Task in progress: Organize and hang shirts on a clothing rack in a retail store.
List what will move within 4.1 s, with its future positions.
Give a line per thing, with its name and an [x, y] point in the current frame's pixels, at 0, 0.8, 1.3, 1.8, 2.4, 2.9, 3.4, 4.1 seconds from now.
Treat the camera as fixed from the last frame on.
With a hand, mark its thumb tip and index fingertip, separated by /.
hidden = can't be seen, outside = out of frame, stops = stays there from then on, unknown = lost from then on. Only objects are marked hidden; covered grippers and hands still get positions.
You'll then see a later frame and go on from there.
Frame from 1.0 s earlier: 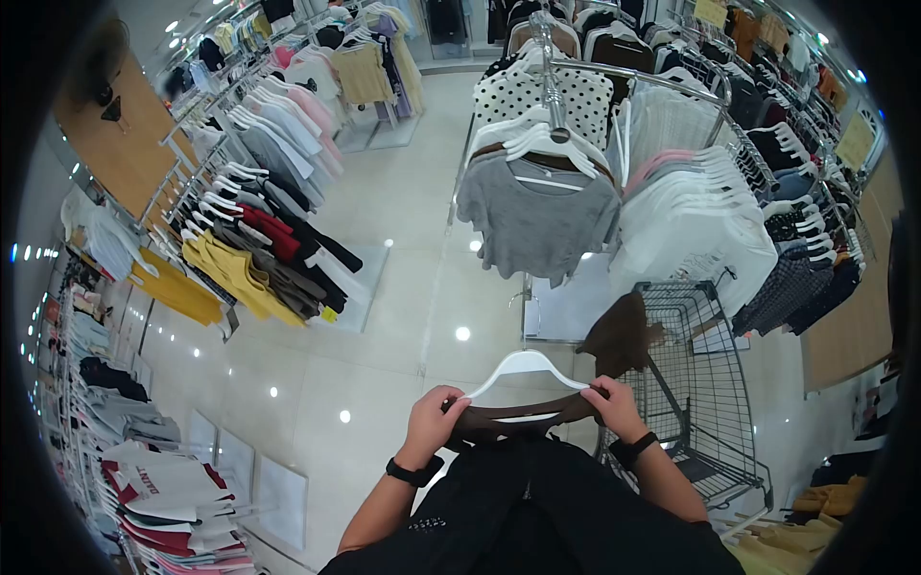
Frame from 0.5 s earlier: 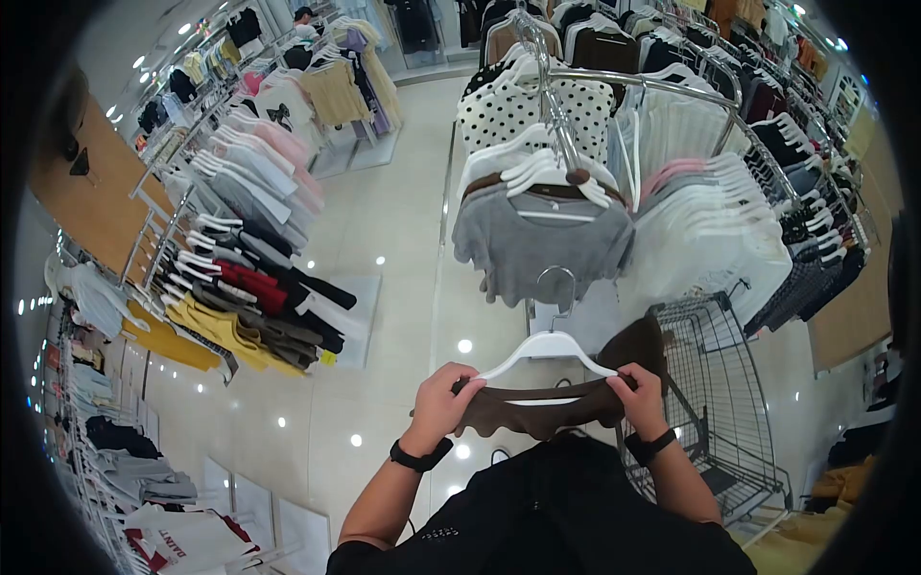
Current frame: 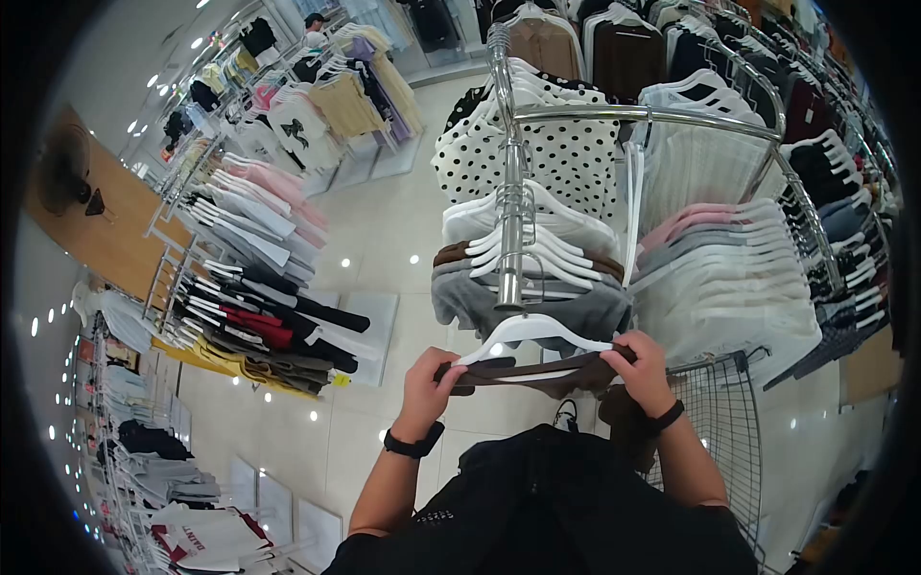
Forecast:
brown shirt on a white hanger: [535, 368] [529, 330] stops
white plastic hanger: [632, 206] [640, 186] [703, 259] [668, 499] [676, 496] [673, 487] [677, 484] [635, 468]
dark brown printed shirt: [627, 425] [627, 425] [627, 425] [627, 425] [627, 425] [644, 422] [650, 456] [513, 501]
left hand: [463, 363]/[456, 358] [440, 378]/[431, 362] [442, 473]/[443, 469] [433, 476]/[437, 477] [529, 499]/[526, 500] [649, 455]/[638, 446] [657, 455]/[662, 455] [460, 534]/[479, 524]
right hand: [605, 352]/[616, 344] [635, 223]/[641, 218] [687, 333]/[690, 334] [611, 532]/[612, 526] [641, 531]/[646, 525] [653, 519]/[654, 514] [652, 524]/[655, 514] [596, 517]/[597, 510]

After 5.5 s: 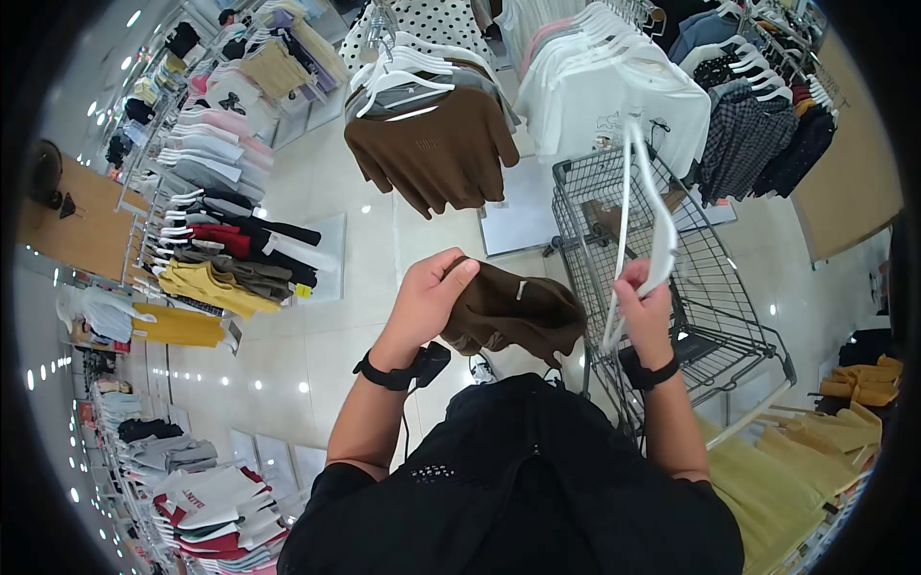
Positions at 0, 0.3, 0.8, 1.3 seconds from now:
white plastic hanger: [645, 223] [669, 194] [463, 266] [413, 302]
dark brown printed shirt: [512, 310] [518, 311] [469, 323] [449, 308]
left hand: [475, 259]/[469, 278] [503, 261]/[502, 285] [380, 251]/[398, 261] [390, 299]/[378, 308]
right hand: [608, 282]/[620, 268] [738, 260]/[709, 242] [563, 237]/[539, 271] [414, 287]/[434, 291]

